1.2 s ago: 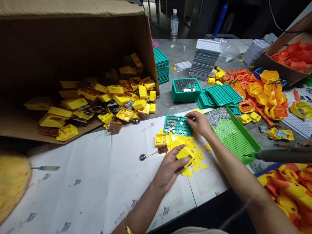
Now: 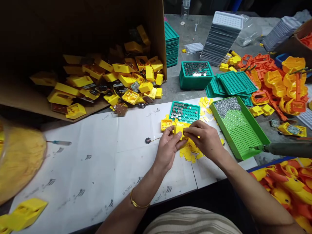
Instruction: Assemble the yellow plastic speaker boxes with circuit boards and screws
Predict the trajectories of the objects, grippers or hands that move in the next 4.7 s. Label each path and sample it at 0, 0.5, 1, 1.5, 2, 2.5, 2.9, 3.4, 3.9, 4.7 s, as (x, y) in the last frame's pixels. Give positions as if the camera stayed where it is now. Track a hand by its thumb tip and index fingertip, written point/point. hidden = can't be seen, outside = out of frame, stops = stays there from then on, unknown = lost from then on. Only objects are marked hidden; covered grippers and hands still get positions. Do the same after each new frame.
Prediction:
yellow plastic speaker box: (179, 131) (181, 132) (184, 132) (181, 133) (180, 134) (180, 134) (185, 138) (180, 134) (183, 134) (191, 137)
left hand: (182, 132)/(177, 127) (185, 133)/(178, 130) (186, 134)/(179, 129) (182, 132)/(178, 128) (184, 133)/(184, 128) (185, 134)/(183, 128) (189, 138)/(187, 131) (179, 130)/(181, 127) (186, 135)/(182, 129) (191, 140)/(188, 130)
right hand: (187, 133)/(184, 133) (188, 133)/(186, 137) (188, 134)/(186, 136) (198, 114)/(195, 113) (188, 133)/(186, 134) (186, 136)/(188, 138) (186, 142)/(184, 133) (186, 141)/(186, 133) (207, 126)/(204, 123) (198, 137)/(197, 134)

